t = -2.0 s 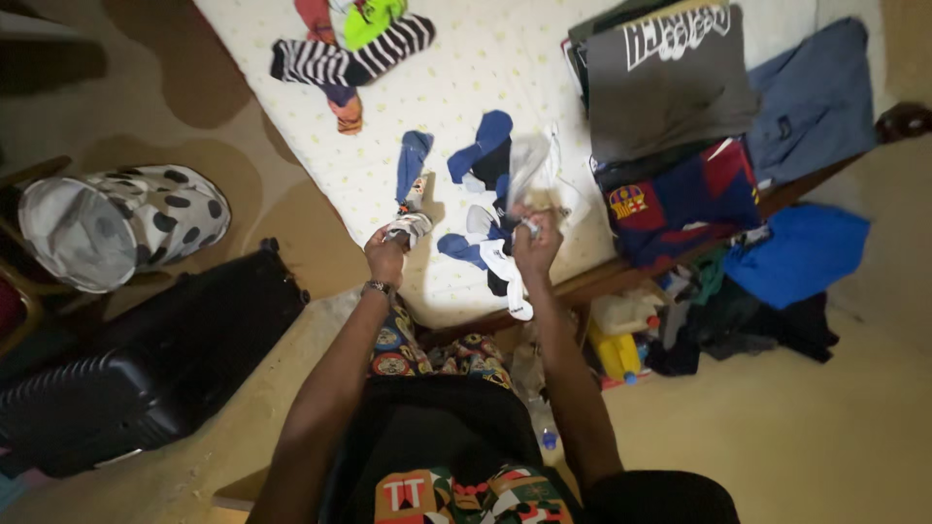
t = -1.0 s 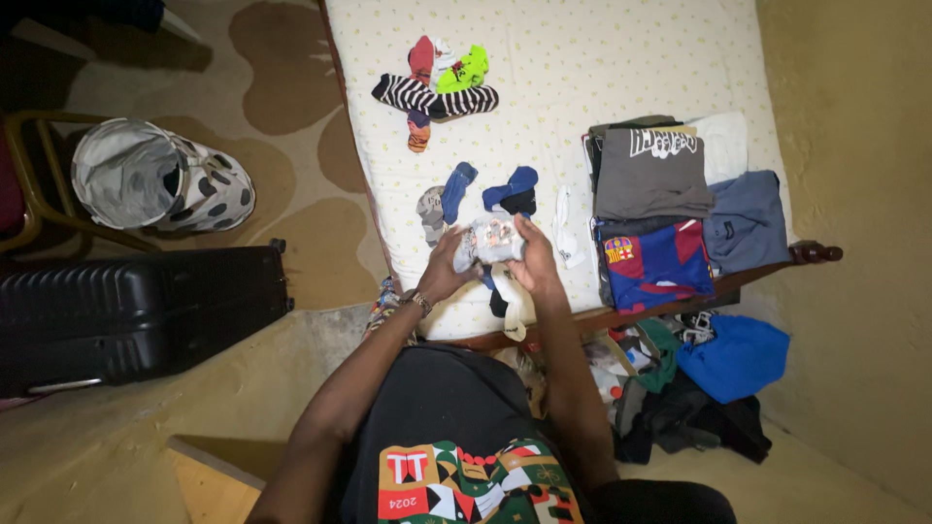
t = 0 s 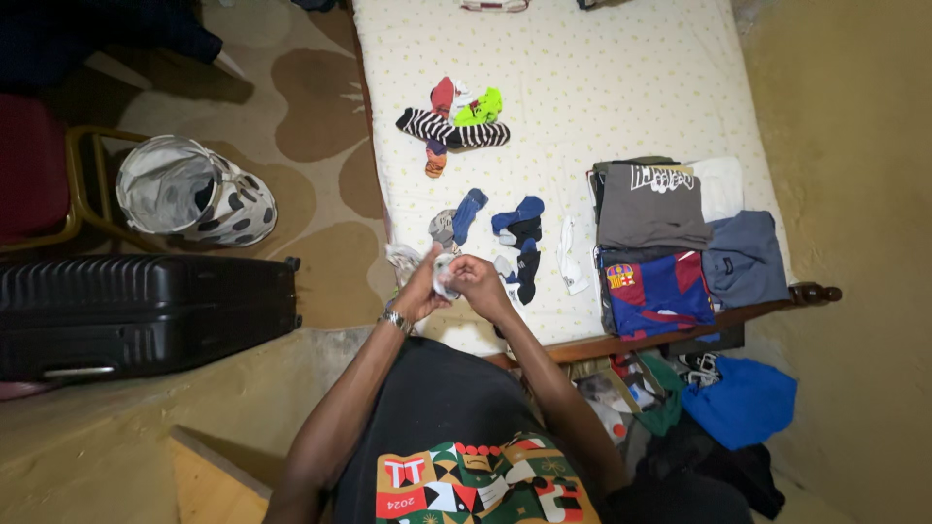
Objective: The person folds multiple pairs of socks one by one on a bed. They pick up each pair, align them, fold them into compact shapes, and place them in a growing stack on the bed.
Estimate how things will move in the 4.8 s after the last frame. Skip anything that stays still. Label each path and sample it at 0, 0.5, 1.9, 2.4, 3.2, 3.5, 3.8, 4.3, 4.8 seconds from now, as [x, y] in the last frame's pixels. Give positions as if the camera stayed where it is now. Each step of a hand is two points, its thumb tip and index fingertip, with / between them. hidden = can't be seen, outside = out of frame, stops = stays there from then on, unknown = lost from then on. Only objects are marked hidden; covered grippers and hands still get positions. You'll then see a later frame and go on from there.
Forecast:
gray patterned sock: [437, 272] [462, 270] [471, 273] [461, 268] [452, 268] [445, 264] [452, 272] [451, 292] [450, 291]
left hand: [436, 249]/[452, 273] [457, 264]/[452, 261] [470, 286]/[459, 261] [445, 271]/[440, 266] [446, 278]/[434, 260] [437, 269]/[427, 261] [442, 277]/[443, 270] [440, 271]/[443, 260] [443, 288]/[450, 247]
right hand: [444, 284]/[449, 279] [470, 274]/[477, 263] [485, 271]/[494, 260] [466, 272]/[479, 268] [454, 287]/[471, 268] [451, 270]/[469, 262] [466, 260]/[473, 254] [464, 280]/[455, 265] [452, 264]/[447, 254]

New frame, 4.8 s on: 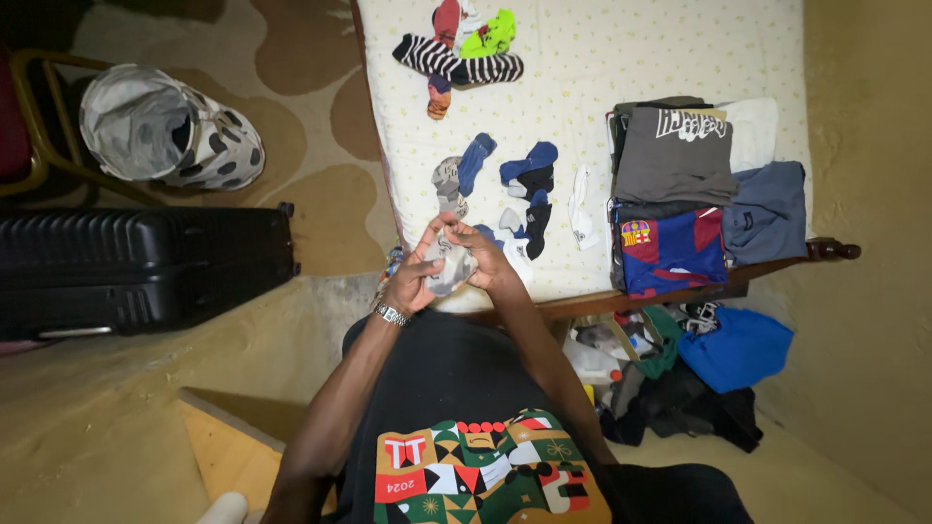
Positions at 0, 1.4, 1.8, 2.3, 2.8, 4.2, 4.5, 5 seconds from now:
gray patterned sock: [449, 263] [524, 241] [484, 227] [483, 243] [477, 229] [469, 242] [482, 237] [455, 223]
gray patterned sock: [447, 182] [431, 171] [479, 207] [455, 266] [466, 215] [466, 249] [475, 228] [449, 220]
left hand: [441, 264]/[449, 217] [445, 203]/[439, 191] [456, 248]/[446, 236] [463, 235]/[460, 218] [454, 235]/[450, 229] [455, 248]/[446, 216] [474, 256]/[469, 239] [416, 196]/[429, 183]
right hand: [450, 232]/[445, 221] [507, 253]/[513, 254] [462, 242]/[468, 228] [483, 236]/[484, 226] [483, 225]/[494, 224] [460, 246]/[461, 226] [481, 221]/[488, 223] [466, 226]/[466, 211]

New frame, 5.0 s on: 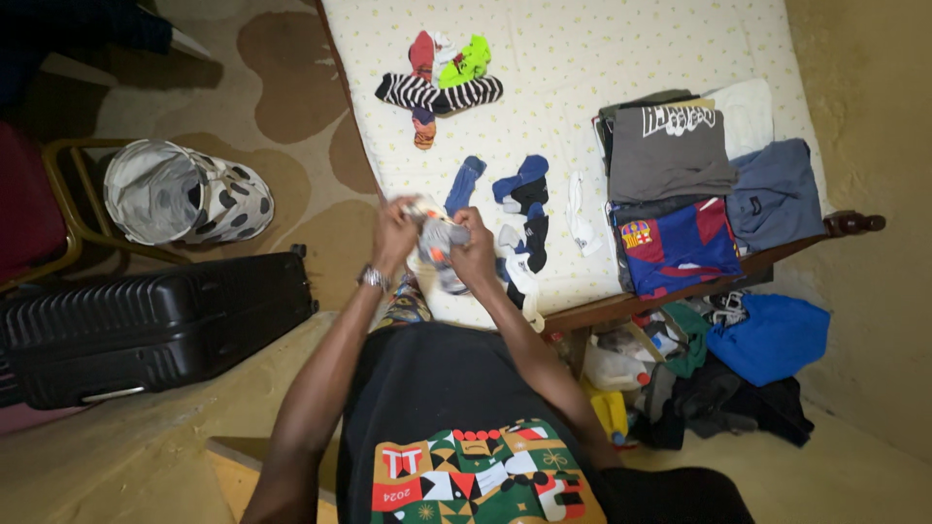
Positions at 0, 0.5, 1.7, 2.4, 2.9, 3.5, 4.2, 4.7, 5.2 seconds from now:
gray patterned sock: [440, 240] [428, 220] [368, 150] [450, 118] [465, 139] stops
gray patterned sock: [437, 237] [427, 211] [368, 150] [450, 118] [465, 139] stops
light blue ankle sock: [465, 183] [465, 183] [465, 183] [465, 183] [480, 180] [473, 191] [481, 248] [463, 247] [462, 268]
left hand: [409, 217]/[421, 202] [406, 164]/[405, 144] [364, 173]/[350, 167] [427, 161]/[416, 155] [478, 183]/[482, 179] [481, 201]/[469, 178] [462, 238]/[457, 230] [445, 253]/[439, 248] [456, 279]/[461, 265]
right hand: [457, 241]/[454, 226] [450, 224]/[445, 207] [515, 244]/[510, 244] [470, 230]/[471, 229] [495, 184]/[500, 176] [477, 214]/[485, 192] [504, 247]/[508, 236] [480, 260]/[485, 253] [489, 254]/[488, 243]

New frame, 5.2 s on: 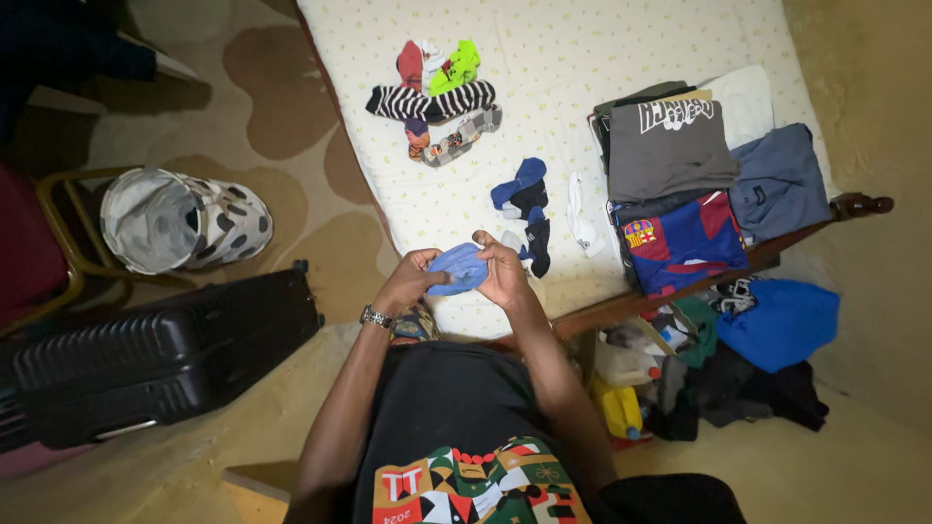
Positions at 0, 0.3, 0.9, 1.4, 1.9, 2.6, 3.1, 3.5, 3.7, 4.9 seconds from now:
light blue ankle sock: [459, 269] [461, 287] [445, 222] [456, 214] stops
light blue ankle sock: [485, 261] [485, 261] [485, 261] [485, 261] [484, 257] [479, 254] [443, 268] [447, 260] [445, 255] [454, 278]
left hand: [453, 280]/[457, 266] [452, 286]/[466, 274] [444, 216]/[449, 217] [427, 195]/[423, 205] [424, 203]/[413, 203] [457, 269]/[462, 265] [454, 276]/[450, 261] [447, 276]/[449, 275] [432, 271]/[437, 264] [461, 294]/[441, 281]
right hand: [484, 254]/[483, 243] [463, 258]/[459, 249] [457, 216]/[457, 213] [493, 203]/[493, 198] [487, 256]/[491, 243] [488, 251]/[491, 242] [449, 267]/[454, 258] [459, 278]/[456, 274] [471, 273]/[470, 276] [467, 274]/[477, 264]

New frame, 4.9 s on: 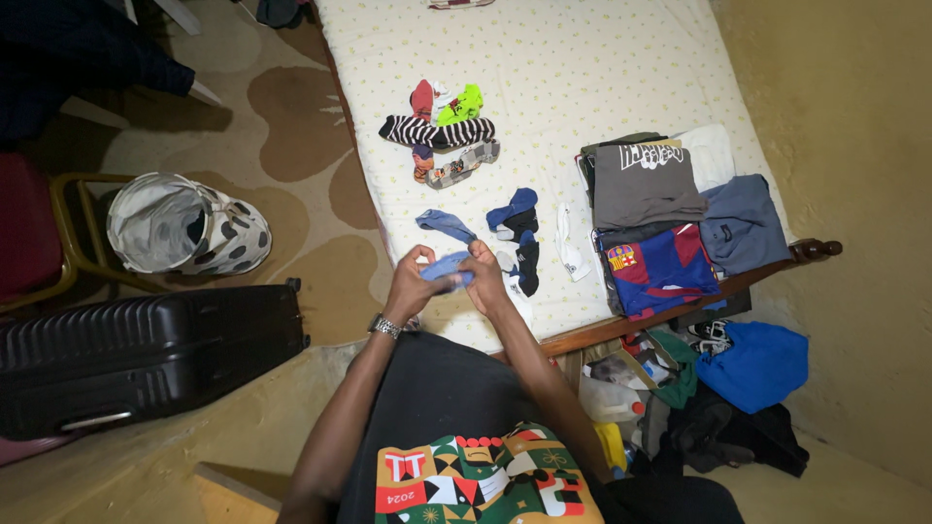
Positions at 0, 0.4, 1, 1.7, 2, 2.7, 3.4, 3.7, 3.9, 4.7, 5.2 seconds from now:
light blue ankle sock: [446, 224] [446, 224] [446, 224] [448, 223] [430, 212] [443, 241] [433, 255] [447, 251] [458, 247] [436, 220] [428, 194]
light blue ankle sock: [447, 266] [438, 263] [433, 279] [428, 225] [433, 220] [443, 238] [433, 254] [446, 250] [458, 247] [436, 220] [428, 194]
white sock: [520, 303] [520, 303] [520, 303] [520, 303] [520, 303] [520, 303] [520, 303] [520, 303] [520, 303] [520, 303] [490, 276]
left hand: [454, 279]/[434, 265] [420, 261]/[412, 267] [417, 271]/[418, 259] [416, 226]/[419, 213] [421, 219]/[429, 208] [447, 215]/[446, 213] [429, 231]/[424, 231] [401, 225]/[392, 230] [408, 228]/[394, 229] [422, 217]/[429, 219] [475, 260]/[480, 272]
right hand: [460, 262]/[471, 253] [458, 261]/[459, 257] [447, 259]/[444, 258] [472, 237]/[476, 228] [442, 236]/[442, 230] [469, 246]/[454, 226] [444, 264]/[448, 255] [500, 238]/[498, 238] [511, 238]/[508, 237] [503, 283]/[513, 269] [495, 281]/[502, 272]

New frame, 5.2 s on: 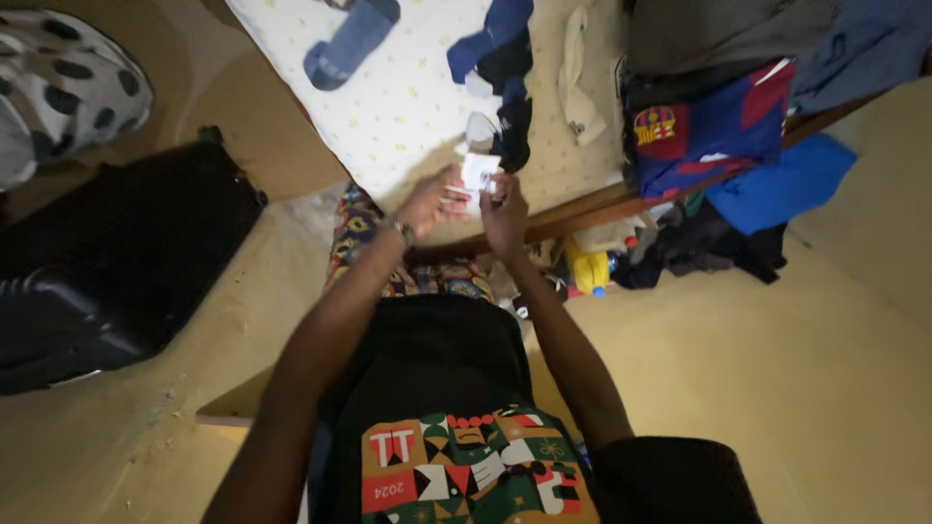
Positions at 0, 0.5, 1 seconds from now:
white sock: [478, 172] [430, 180] [406, 173]
left hand: [453, 168]/[463, 177] [407, 198]/[416, 199] [401, 234]/[405, 219]
right hand: [485, 194]/[494, 180] [433, 238]/[424, 231] [418, 241]/[422, 227]

